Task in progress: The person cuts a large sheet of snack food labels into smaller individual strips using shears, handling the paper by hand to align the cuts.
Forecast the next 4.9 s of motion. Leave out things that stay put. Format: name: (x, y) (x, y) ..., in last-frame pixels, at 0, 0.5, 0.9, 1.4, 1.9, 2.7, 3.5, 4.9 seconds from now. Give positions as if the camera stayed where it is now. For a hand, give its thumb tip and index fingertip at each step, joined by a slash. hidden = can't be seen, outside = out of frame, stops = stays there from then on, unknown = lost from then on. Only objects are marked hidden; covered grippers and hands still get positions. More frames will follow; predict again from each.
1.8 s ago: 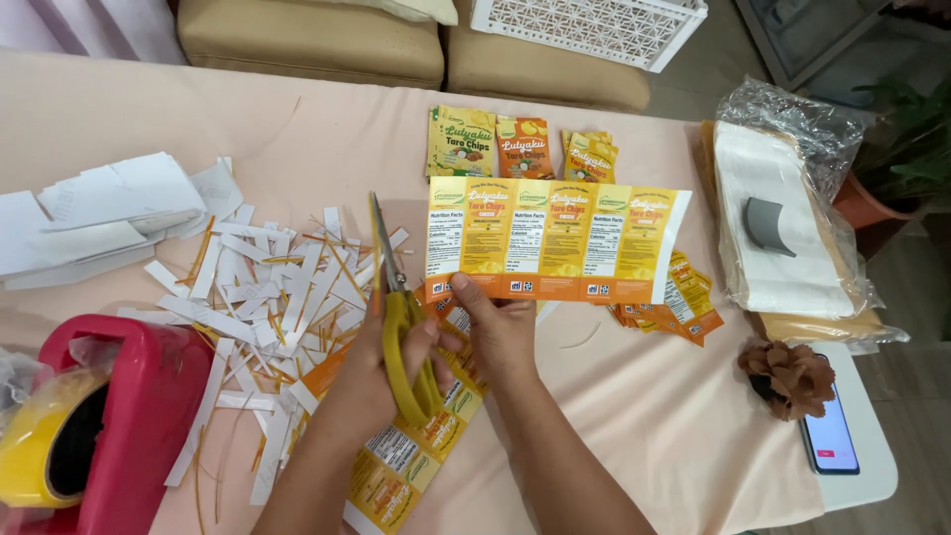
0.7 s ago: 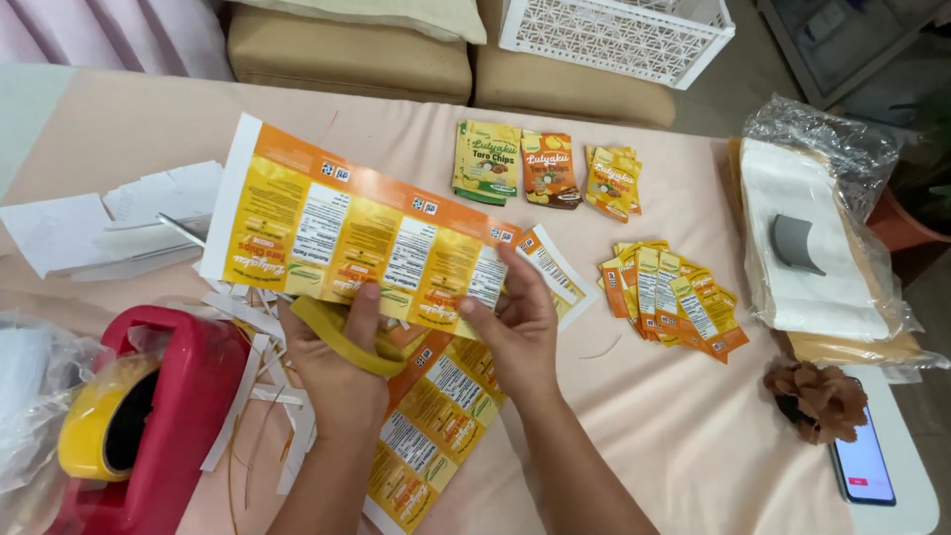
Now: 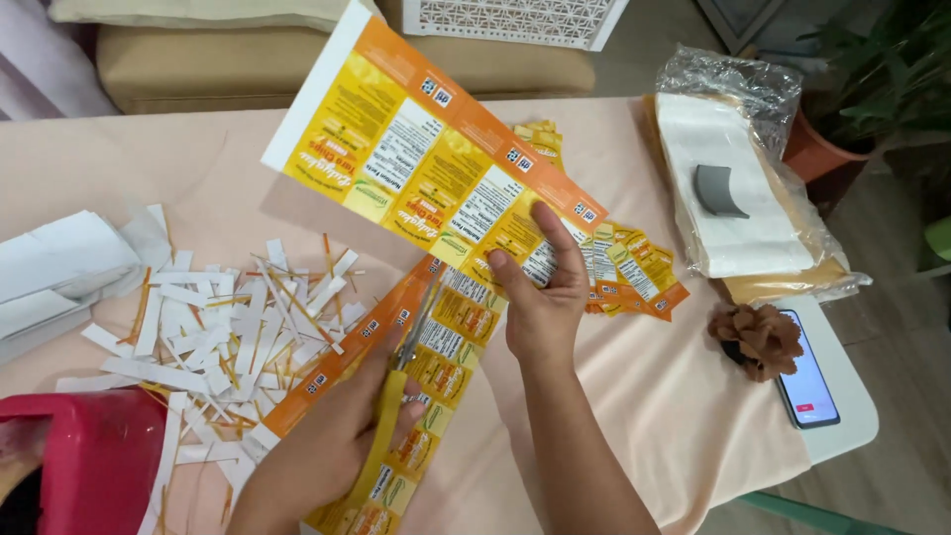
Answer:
yellow-handled scissors: (398, 369) (401, 362) (400, 360) (401, 358) (401, 356) (380, 349) (378, 370) (390, 377)
yellow-orange label strip with white margin: (431, 163) (357, 193) (354, 197) (353, 201) (358, 199) (336, 236) (386, 257) (373, 263)
left hand: (423, 407)/(412, 325) (422, 387)/(383, 306) (421, 384)/(384, 302) (415, 385)/(388, 306) (413, 384)/(392, 312) (369, 394)/(370, 327) (362, 420)/(379, 333) (368, 424)/(392, 354)
right hand: (497, 258)/(540, 212) (453, 283)/(484, 226) (452, 284)/(482, 228) (448, 284)/(481, 228) (447, 283)/(479, 228) (466, 263)/(474, 230) (476, 305)/(456, 257) (453, 315)/(447, 270)

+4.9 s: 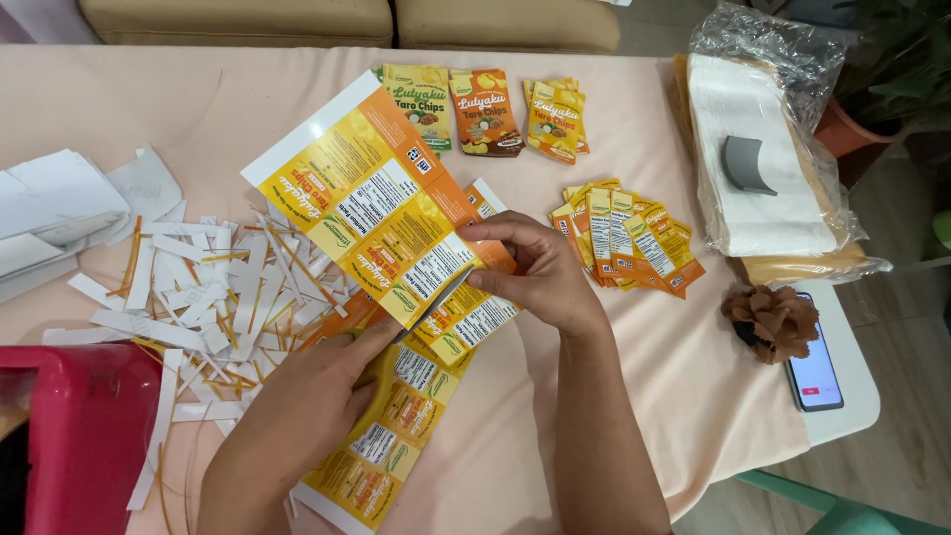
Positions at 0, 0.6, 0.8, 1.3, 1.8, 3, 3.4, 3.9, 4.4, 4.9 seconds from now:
yellow-handled scissors: (398, 342) (398, 345) (399, 346) (400, 346) (392, 348) (274, 279) (258, 294) (423, 323) stops
yellow-orange label strip with white margin: (386, 220) (363, 237) (364, 238) (338, 246) (342, 248) (369, 236) (454, 209) (549, 202) stops
single yellow-orange snack label: hidden hidden hidden hidden (457, 332) (627, 255) stops
left hand: (374, 388)/(401, 318) (378, 386)/(393, 357) (379, 385)/(393, 359) (376, 390)/(378, 380) (396, 379)/(367, 388) (334, 293)/(282, 241) (325, 310)/(280, 235) (452, 351)/(399, 265) (445, 345)/(393, 261) (445, 346)/(392, 263)
right hand: (469, 281)/(465, 232) (452, 292)/(442, 247) (453, 291)/(442, 246) (442, 302)/(431, 255) (444, 301)/(432, 254) (522, 218)/(526, 189) (437, 267)/(426, 253) (472, 235)/(480, 215) (460, 240)/(472, 217) (458, 242)/(468, 220)

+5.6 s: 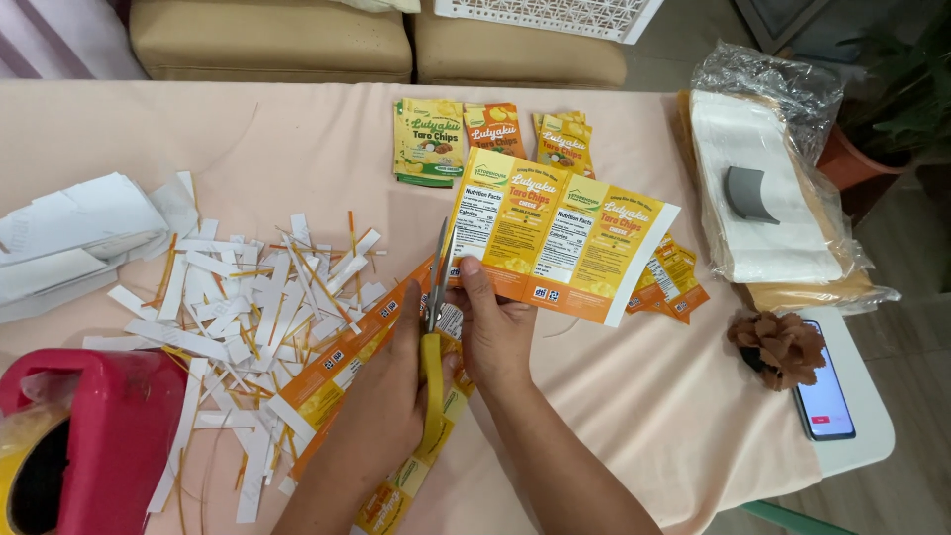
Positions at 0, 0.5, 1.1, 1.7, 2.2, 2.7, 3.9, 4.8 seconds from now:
yellow-handled scissors: (431, 334) (431, 333) (406, 323) (395, 318) (381, 313) (270, 290) (311, 299) (409, 336)
yellow-orange label strip with white margin: (559, 238) (561, 237) (517, 247) (497, 255) (481, 259) (422, 276) (346, 241) (465, 191)
left hand: (451, 358)/(414, 281) (447, 360)/(419, 284) (429, 347)/(390, 274) (427, 346)/(378, 269) (415, 336)/(384, 261) (329, 302)/(279, 259) (366, 308)/(334, 273) (433, 368)/(414, 281)
right hand: (469, 263)/(477, 248) (472, 261)/(476, 251) (434, 280)/(434, 277) (420, 288)/(414, 289) (406, 295)/(405, 283) (418, 325)/(410, 302) (414, 301)/(429, 235) (477, 263)/(512, 216)

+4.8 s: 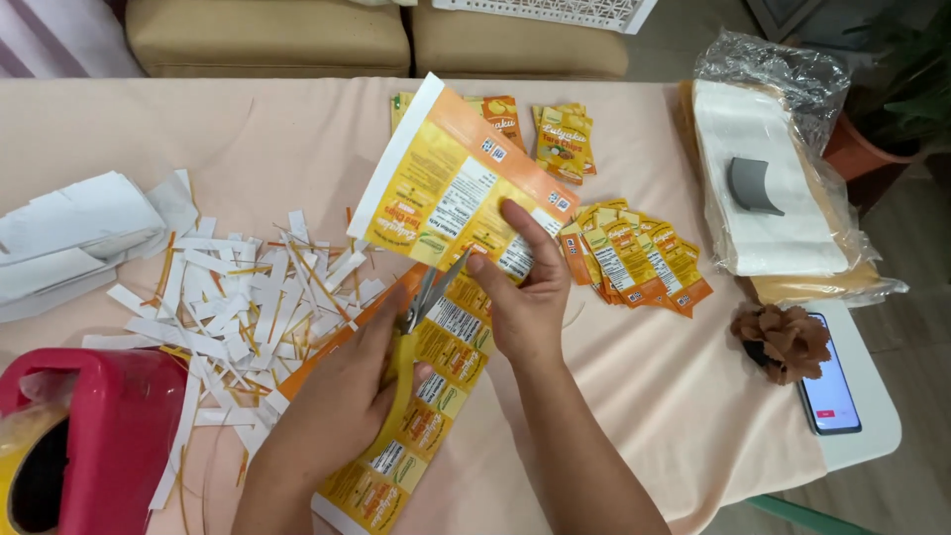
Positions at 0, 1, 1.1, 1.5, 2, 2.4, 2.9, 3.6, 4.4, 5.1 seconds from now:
yellow-handled scissors: (406, 333) (400, 328) (401, 327) (402, 328) (405, 327) (402, 325) (402, 325) (394, 332) (400, 326) (262, 289)
yellow-orange label strip with white margin: (461, 186) (439, 194) (440, 193) (440, 195) (426, 208) (409, 221) (407, 227) (378, 258) (335, 297) (335, 297)
single yellow-orange snack label: hidden hidden hidden hidden hidden hidden hidden hidden (499, 233) (700, 267)
left hand: (429, 365)/(410, 278) (417, 356)/(394, 279) (418, 354)/(395, 280) (417, 355)/(402, 279) (424, 359)/(409, 289) (418, 353)/(409, 308) (421, 354)/(416, 326) (414, 352)/(402, 341) (420, 361)/(404, 277) (295, 313)/(244, 271)
right hand: (474, 259)/(509, 210) (457, 266)/(488, 217) (457, 265)/(487, 217) (458, 264)/(488, 217) (449, 272)/(495, 201) (436, 282)/(476, 212) (436, 283)/(473, 214) (414, 296)/(442, 229) (473, 243)/(503, 206) (391, 281)/(396, 237)

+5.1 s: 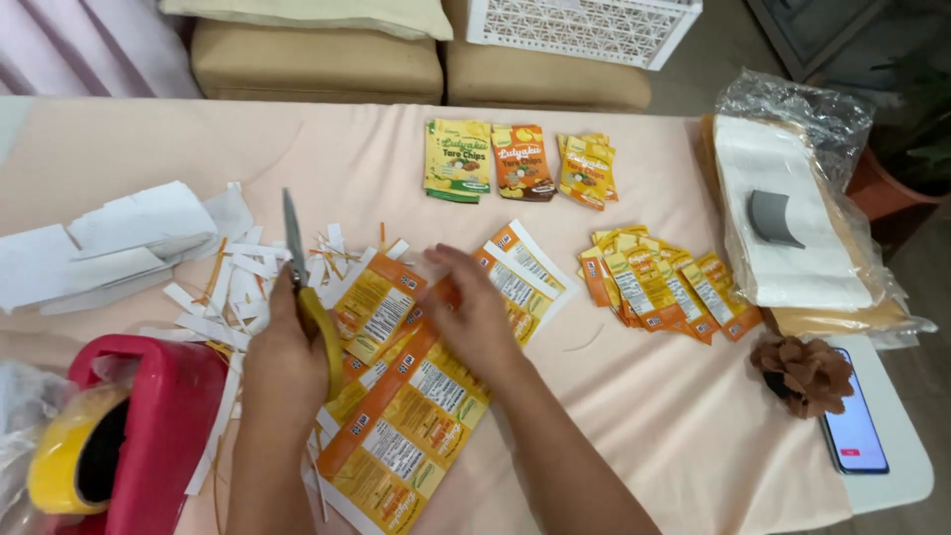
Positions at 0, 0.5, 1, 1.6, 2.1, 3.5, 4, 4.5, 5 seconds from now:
yellow-handled scissors: (305, 291) (315, 286) (338, 296) (449, 337) (457, 340) (454, 338) (439, 330) (439, 331) (429, 326)
yellow-orange label strip with white margin: (377, 305) (395, 282) (412, 290) (546, 236) (553, 239) (546, 238) (510, 254) (511, 255) (488, 262)
left hand: (333, 316)/(289, 274) (339, 310)/(296, 266) (378, 314)/(330, 260) (467, 364)/(439, 286) (459, 377)/(449, 295) (451, 379)/(446, 295) (444, 368)/(429, 282) (445, 364)/(431, 283) (445, 352)/(418, 276)
right hand: (422, 291)/(429, 250) (429, 295)/(448, 246) (385, 344)/(397, 311) (500, 266)/(511, 244) (503, 265)/(516, 241) (497, 263)/(511, 241) (463, 280)/(469, 266) (464, 279)/(470, 265) (445, 290)/(452, 280)

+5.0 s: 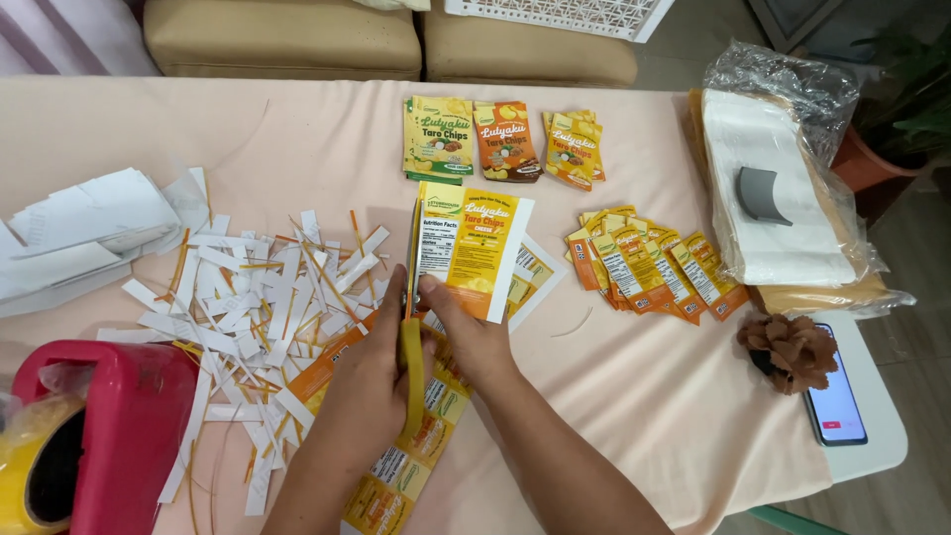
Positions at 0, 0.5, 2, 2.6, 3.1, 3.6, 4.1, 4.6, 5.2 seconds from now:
yellow-handled scissors: (410, 320) (408, 319) (349, 292) (350, 293) (414, 324) (420, 325) stops
yellow-orange label strip with white margin: (470, 251) (469, 252) (438, 302) (469, 242) (512, 214) stops
left hand: (428, 346)/(397, 266) (421, 346)/(399, 271) (385, 320)/(351, 264) (398, 320)/(363, 267) (432, 355)/(407, 281) (422, 364)/(407, 276) (420, 369)/(411, 277) stops
right hand: (426, 281)/(434, 270) (424, 281)/(431, 272) (461, 280)/(471, 208) (445, 282)/(466, 220) (466, 264)/(505, 207) (461, 270)/(496, 218) stops

